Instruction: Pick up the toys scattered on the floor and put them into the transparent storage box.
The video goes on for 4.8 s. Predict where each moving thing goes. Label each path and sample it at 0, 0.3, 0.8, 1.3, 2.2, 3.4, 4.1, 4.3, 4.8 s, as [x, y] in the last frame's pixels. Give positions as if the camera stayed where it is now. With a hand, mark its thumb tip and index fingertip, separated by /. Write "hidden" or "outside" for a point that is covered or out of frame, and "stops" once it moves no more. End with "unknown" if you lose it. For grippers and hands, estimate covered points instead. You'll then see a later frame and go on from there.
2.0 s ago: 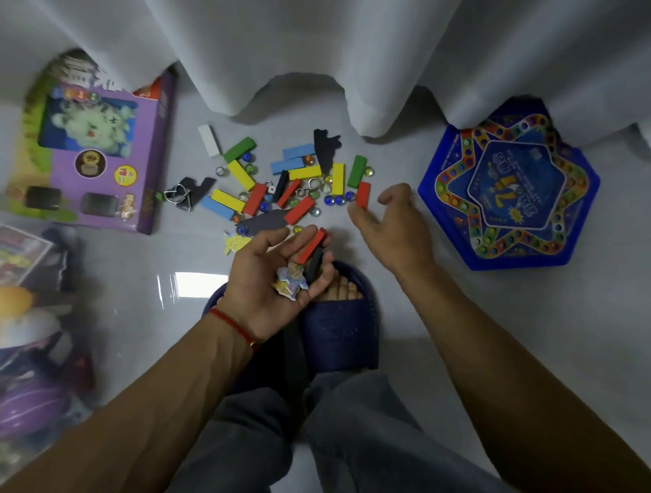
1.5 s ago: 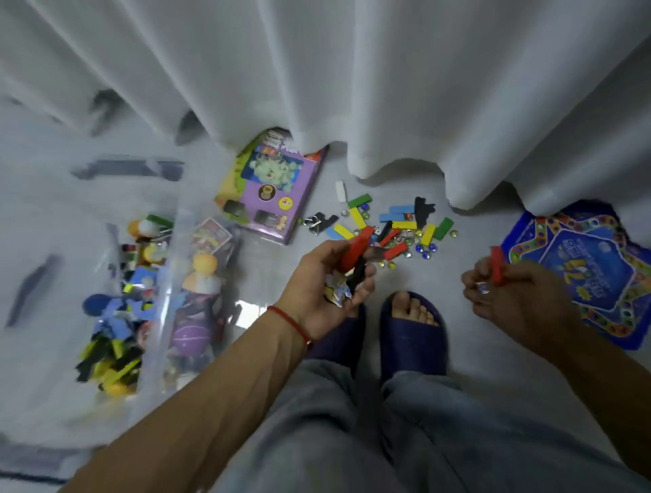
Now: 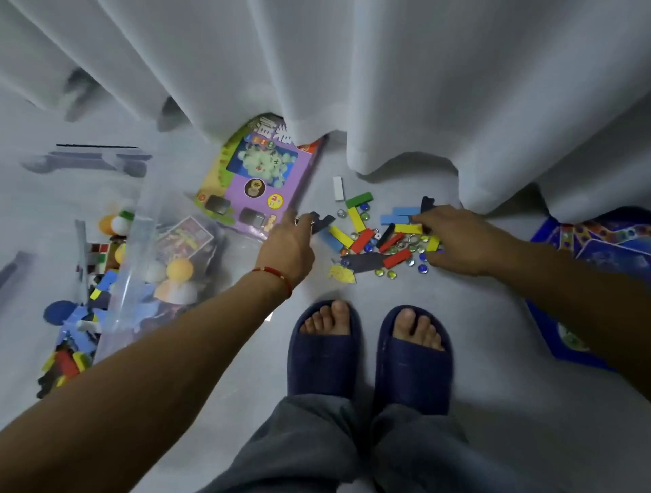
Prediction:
light blue block: [331, 240] [331, 240] [332, 241] [413, 238] [439, 218] hidden hidden hidden hidden
yellow block: [341, 236] [341, 236] [370, 235] [405, 233] hidden hidden hidden hidden hidden
red block: [397, 258] [397, 258] [397, 258] [397, 258] [397, 258] [397, 258] [397, 258] [403, 270] [403, 268]
long dark gray cutout: [363, 262] [363, 262] [363, 262] [363, 262] [434, 243] hidden hidden hidden hidden
black cutout with metal ring puzzle: [318, 223] [327, 221] [315, 238] [323, 239] [300, 249] hidden hidden hidden hidden
small yellow cutout: [342, 273] [342, 273] [342, 273] [342, 273] [342, 273] [342, 273] [346, 280] [360, 286] [385, 269]
left hand: [301, 247]/[310, 221] [307, 231]/[308, 213] [320, 246]/[310, 234] [324, 249]/[306, 237] [310, 264]/[297, 260] [335, 312]/[333, 284] [350, 282]/[343, 269] [360, 278]/[357, 269] [394, 276]/[378, 272]
right hand: [425, 259]/[418, 219] [387, 238]/[379, 215] [337, 242]/[338, 230] [397, 220]/[389, 220] [415, 221]/[415, 220] [478, 377]/[488, 350] [407, 280]/[423, 274] [410, 284]/[416, 282] [397, 272]/[408, 257]

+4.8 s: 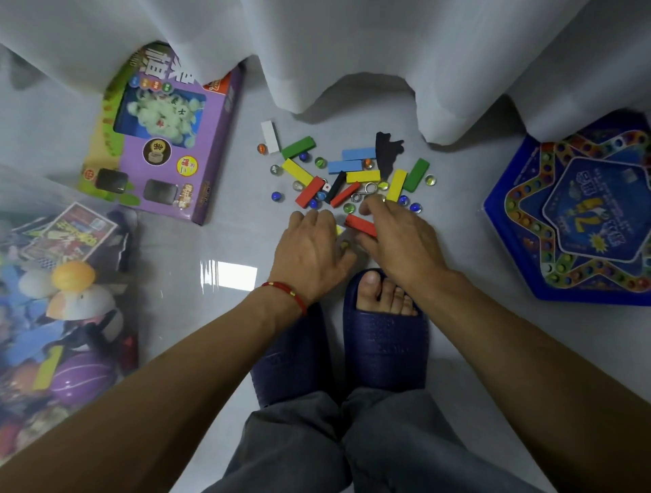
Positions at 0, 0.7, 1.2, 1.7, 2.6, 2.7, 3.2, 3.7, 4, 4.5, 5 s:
green block: [416, 175] [416, 175] [416, 175] [416, 175] [416, 175] [416, 175] [416, 175] [413, 181] [416, 190] [416, 198] [440, 222]
black figure cutout: [388, 153] [388, 153] [388, 153] [388, 153] [388, 153] [388, 153] [388, 153] [386, 160] [398, 169] [416, 184] [448, 196]
left hand: [350, 238]/[332, 235] [332, 226]/[328, 221] [296, 199]/[268, 184] [249, 247]/[255, 250] unknown
right hand: [355, 232]/[365, 211] [422, 189]/[430, 195] [426, 181]/[443, 171] [474, 213]/[488, 211] unknown

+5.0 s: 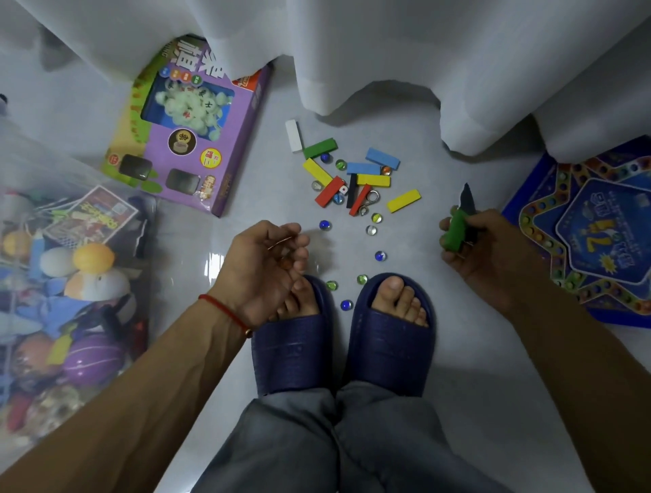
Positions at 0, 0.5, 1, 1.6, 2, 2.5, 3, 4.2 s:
green block: [455, 232] hidden hidden [120, 206] [42, 286] outside stops
yellow block: [403, 200] [397, 203] [418, 197] outside hidden hidden hidden hidden
red block: [330, 191] [330, 191] [313, 187] outside hidden hidden hidden hidden
black figure cutout: [467, 206] [422, 195] [441, 200] outside hidden hidden hidden hidden
bunch of blue and green marbles: [351, 285] [351, 285] [351, 285] [351, 285] [351, 285] [351, 285] [331, 280] [226, 359]
left hand: [287, 235]/[302, 230] [327, 205]/[311, 192] [322, 187]/[305, 192] outside outside [195, 294]/[224, 267] [334, 281]/[328, 260] [174, 205]/[175, 206]
right hand: [464, 215]/[452, 209] [407, 196]/[413, 192] [417, 203]/[423, 209] outside outside [353, 306]/[361, 267] [343, 276]/[338, 254] [256, 262]/[253, 267]

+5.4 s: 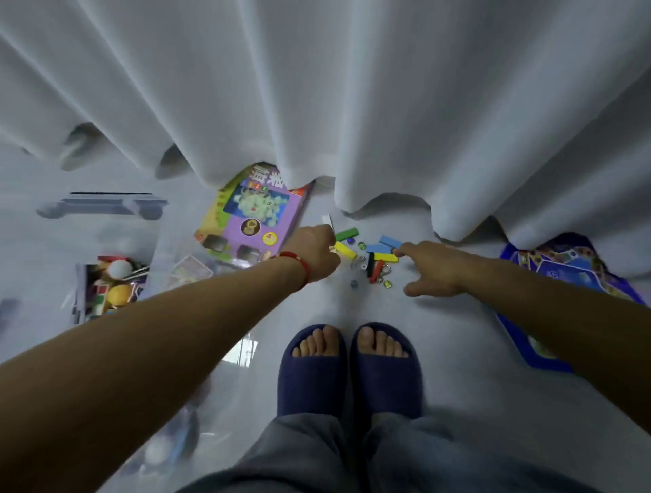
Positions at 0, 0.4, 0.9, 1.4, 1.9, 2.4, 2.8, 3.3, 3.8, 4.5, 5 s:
yellow block: [345, 250] [345, 250] [345, 250] [345, 250] [345, 250] [345, 250] [345, 250] [345, 250] [351, 254] [353, 267] [354, 274]
yellow block: [386, 257] [386, 257] [386, 257] [386, 257] [386, 257] [386, 257] [386, 257] [386, 257] [382, 257] [372, 272] [411, 276]
red block: [376, 271] [378, 270] [386, 286] [414, 277] [430, 289] [283, 269] outside hidden hidden hidden hidden
black block: [370, 264] [370, 264] [370, 264] [370, 264] [370, 264] [370, 264] [370, 264] [370, 264] [376, 265] [369, 278] [421, 274]
left hand: [332, 254]/[331, 240] [366, 295]/[358, 268] [358, 277]/[366, 257] [362, 269]/[367, 263] [374, 282]/[367, 279] [183, 304]/[196, 296] outside [290, 290]/[299, 268] [361, 274]/[349, 241] [356, 273]/[354, 261] [356, 271]/[350, 262]
right hand: [403, 288]/[399, 251] [370, 287]/[377, 258] [383, 293]/[383, 277] [420, 283]/[412, 276] [423, 286]/[422, 286] [266, 253]/[257, 270] outside [412, 265]/[416, 255] [369, 276]/[391, 252] [367, 281]/[377, 265] [424, 273]/[404, 274]

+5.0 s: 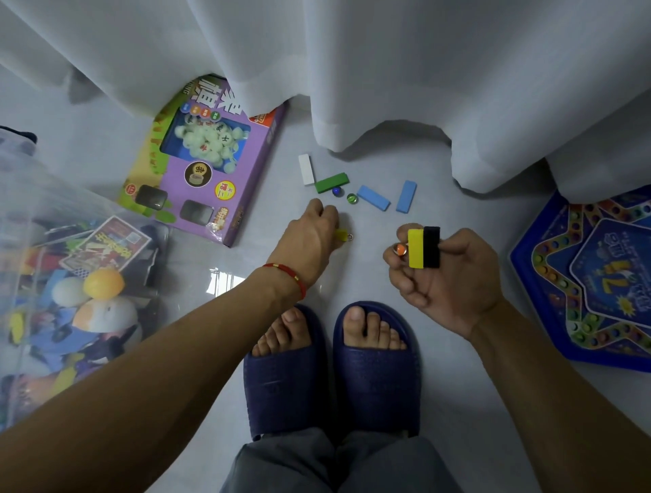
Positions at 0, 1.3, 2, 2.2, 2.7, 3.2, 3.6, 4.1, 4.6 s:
white block: [306, 169] [306, 169] [306, 169] [306, 169] [306, 169] [301, 183] [296, 195] [290, 213] [281, 227]
green block: [332, 182] [332, 182] [332, 182] [332, 182] [332, 182] [332, 177] [310, 191] [287, 179] [277, 199]
light blue block: [406, 196] [406, 196] [406, 196] [406, 196] [406, 196] [407, 181] [409, 167] [414, 190] [347, 188]
light blue block: [373, 198] [373, 198] [373, 198] [373, 198] [373, 198] [388, 187] [401, 202] [403, 209] [340, 214]
yellow block: [341, 236] [288, 263] outside hidden hidden hidden hidden hidden hidden
yellow block: [416, 248] [301, 266] outside hidden hidden hidden hidden hidden hidden
black block: [431, 247] [276, 291] outside outside hidden hidden hidden hidden hidden
left hand: [343, 233]/[335, 221] [288, 251]/[313, 248] outside outside [287, 255]/[278, 212] [325, 178]/[326, 160] [308, 196]/[295, 178] [293, 194]/[297, 193] [274, 204]/[293, 208]
right hand: [435, 246]/[406, 246] [345, 239]/[357, 243] outside outside [402, 260]/[423, 212] [399, 195]/[399, 180] [402, 189]/[399, 186] [412, 156]/[388, 187] [341, 193]/[354, 185]

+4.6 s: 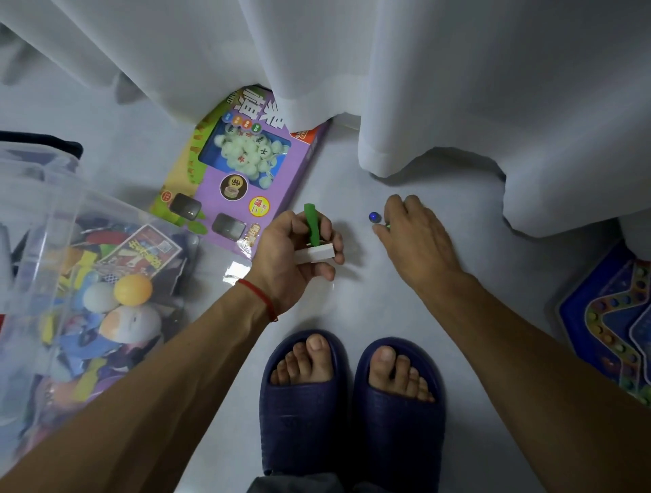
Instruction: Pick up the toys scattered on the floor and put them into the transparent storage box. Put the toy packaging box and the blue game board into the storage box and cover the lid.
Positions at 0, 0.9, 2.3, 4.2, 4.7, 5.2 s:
purple toy packaging box: [238, 173] [238, 173] [259, 216] outside stops
blue hexagonal game board: [618, 325] [618, 325] [618, 325] outside [580, 299] [156, 201]
white block: [314, 254] outside hidden hidden hidden hidden
green block: [312, 224] outside hidden hidden hidden hidden
light blue block: [401, 229] [38, 222] hidden hidden hidden hidden
light blue block: [385, 263] outside hidden hidden hidden hidden
blue marble: [374, 217] outside hidden hidden hidden hidden
left hand: [310, 229]/[329, 237] outside [75, 351]/outside outside/[607, 394] unknown
right hand: [379, 220]/[393, 211] outside [272, 305]/[293, 288] outside [585, 377]/[577, 368] unknown

